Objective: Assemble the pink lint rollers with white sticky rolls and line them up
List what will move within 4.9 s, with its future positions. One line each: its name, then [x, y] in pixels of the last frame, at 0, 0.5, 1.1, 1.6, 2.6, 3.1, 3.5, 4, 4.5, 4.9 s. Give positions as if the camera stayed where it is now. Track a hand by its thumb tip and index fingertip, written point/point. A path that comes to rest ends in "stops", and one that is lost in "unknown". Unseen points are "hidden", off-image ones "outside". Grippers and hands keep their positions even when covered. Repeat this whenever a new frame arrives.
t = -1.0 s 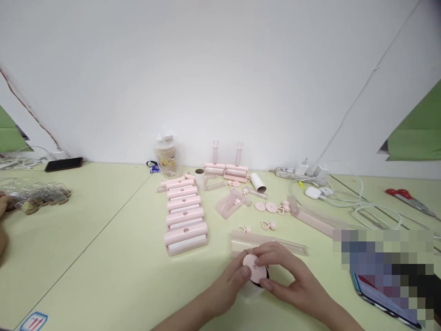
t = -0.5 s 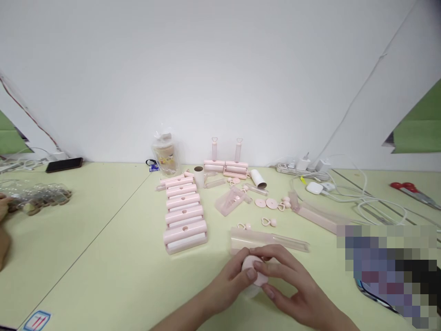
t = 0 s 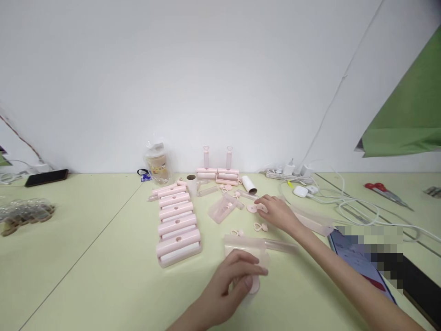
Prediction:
white sticky roll: [248, 287] [243, 280] [221, 246] [237, 245] [317, 211] [352, 211] [345, 214] [338, 214] [334, 214] [328, 215]
pink round end cap: [252, 284] [223, 263] [196, 244] hidden hidden hidden hidden hidden hidden hidden
pink round end cap: [252, 208] [251, 207] [247, 246] [261, 236] [346, 219] [380, 224] [376, 224] [366, 222] [359, 221] [353, 221]
left hand: [250, 277]/[265, 273] [257, 289]/[256, 278] [202, 230]/[207, 235] [221, 254]/[219, 234] [246, 222]/[252, 216] [288, 214]/[287, 205] [261, 200]/[258, 194] [218, 193]/[216, 190] [252, 256]/[247, 233] [250, 255]/[242, 224]
right hand: [255, 208]/[253, 206] [244, 202]/[243, 197] [245, 250]/[239, 235] [252, 250]/[253, 227] [331, 214]/[316, 202] [361, 218]/[359, 202] [358, 217]/[354, 203] [348, 216]/[346, 203] [343, 216]/[341, 203] [339, 215]/[333, 203]

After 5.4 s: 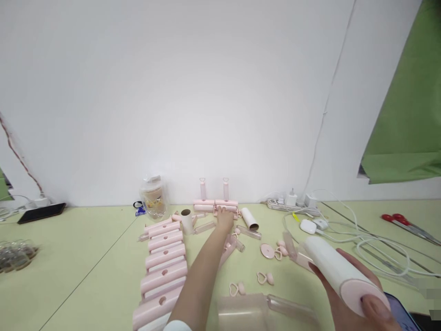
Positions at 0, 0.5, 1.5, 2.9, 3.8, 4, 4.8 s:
white sticky roll: [341, 274] [318, 278] outside [240, 310] [240, 306] [241, 307] [237, 321]
pink round end cap: [363, 298] [335, 305] outside hidden hidden outside outside
pink roller frame: [227, 215] [227, 234] outside outside outside outside outside
right hand: [367, 285]/[340, 252] [335, 291]/[318, 255] outside/[255, 293] outside [266, 330]/outside [265, 329]/outside outside

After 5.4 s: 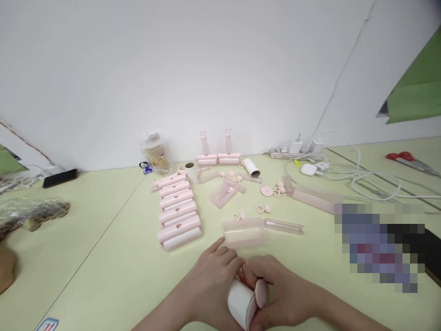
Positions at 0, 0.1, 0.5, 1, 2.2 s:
white sticky roll: [240, 302] [242, 304] [247, 329] [242, 326] [265, 223]
pink roller frame: [259, 292] [259, 297] [265, 327] [259, 327] [272, 210]
left hand: outside/[247, 286] outside/[247, 293] outside/[238, 310] [234, 327]/[234, 309] [242, 258]/[232, 217]
right hand: outside/[263, 293] outside/[265, 297] outside/[278, 321] outside/[275, 322] [274, 219]/[266, 200]

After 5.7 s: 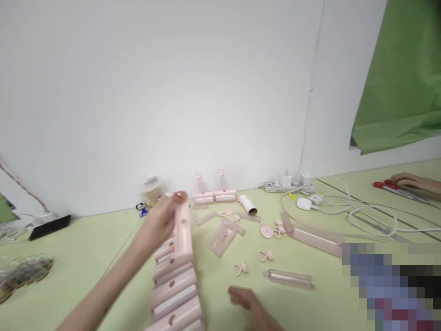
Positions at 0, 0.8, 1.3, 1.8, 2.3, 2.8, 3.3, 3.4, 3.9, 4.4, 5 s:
white sticky roll: [247, 205] [247, 205] [246, 205] [255, 214] outside [272, 330] outside outside [269, 329] outside outside
pink roller frame: [183, 230] [277, 296] stops
pink roller frame: hidden [232, 302] [233, 302] [224, 277] [221, 285] stops
pink round end cap: [266, 231] [266, 231] [266, 231] [266, 231] [265, 231] [264, 231] [264, 229] [262, 229] [261, 230] [266, 324] [269, 321]
left hand: [176, 210]/[185, 204] [248, 316]/[260, 300] [245, 315]/[257, 291] [244, 302]/[246, 270] outside/[279, 310] outside/[275, 316] outside/[279, 315] outside/[279, 316] outside/[277, 313] outside/[272, 302] outside/[288, 323]
right hand: [235, 325]/[223, 288] [286, 304]/[263, 286] [251, 211]/[251, 205] [259, 215]/[261, 204] [260, 235]/[255, 232] [262, 231]/[263, 227] [260, 231]/[261, 228] [259, 230]/[260, 227] [255, 228]/[252, 228] outside/[253, 320] [285, 267]/[270, 262]

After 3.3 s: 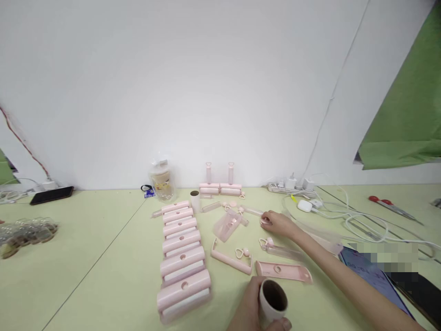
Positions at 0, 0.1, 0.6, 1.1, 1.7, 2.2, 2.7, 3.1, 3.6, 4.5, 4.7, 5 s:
white sticky roll: [273, 302] [273, 302] [270, 299] [268, 302] [275, 305] [271, 306] [254, 282] [259, 286] [261, 299] outside [345, 327] [317, 317]
pink roller frame: [283, 271] [283, 271] [283, 271] [283, 271] [283, 271] [283, 271] [283, 271] [283, 271] [283, 271] [290, 271] [297, 273] [266, 294]
pink round end cap: [265, 222] [264, 221] [267, 220] [272, 292] [273, 291] [264, 282] hidden hidden hidden hidden hidden hidden
pink round end cap: hidden hidden [247, 244] [247, 244] [247, 244] [249, 237] [254, 259] [260, 284] outside outside hidden hidden
left hand: [291, 330]/[278, 290] [291, 330]/[278, 290] [287, 324]/[277, 288] [287, 325]/[277, 277] [285, 324]/[290, 294] [280, 309]/[266, 276] [243, 257]/[261, 266] [250, 261]/[265, 273] [251, 267]/[257, 264] [281, 271]/[282, 266] [290, 278]/[292, 265] [263, 259]/[276, 277]
right hand: [261, 223]/[262, 221] [260, 222]/[260, 220] [262, 218]/[257, 218] [283, 322]/[261, 289] [293, 250]/[278, 246] [249, 241]/[247, 236] [266, 325]/[255, 305] [272, 329]/[255, 309] [270, 318]/[269, 292] outside/[372, 314] unknown

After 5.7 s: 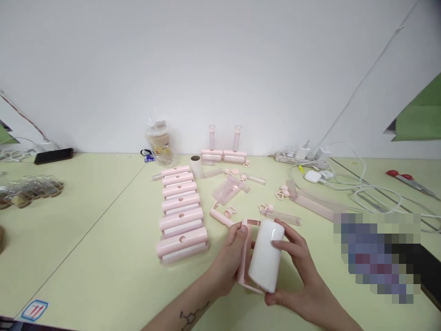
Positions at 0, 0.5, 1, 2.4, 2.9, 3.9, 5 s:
white sticky roll: [266, 256] [257, 268] [259, 269] [253, 247] [255, 257] [244, 293] [246, 271]
pink roller frame: [244, 256] [242, 264] [243, 265] [256, 268] [269, 262] [268, 293] [267, 266]
left hand: [247, 223]/[253, 228] [250, 226]/[254, 233] [247, 226]/[256, 237] [268, 273]/[257, 217] [259, 277]/[265, 237] [235, 281]/[243, 279] [236, 278]/[246, 264]
right hand: [263, 288]/[271, 245] [261, 300]/[264, 255] [260, 301]/[265, 261] [261, 241]/[254, 230] [270, 258]/[261, 254] [273, 330]/[270, 280] [274, 277]/[266, 245]

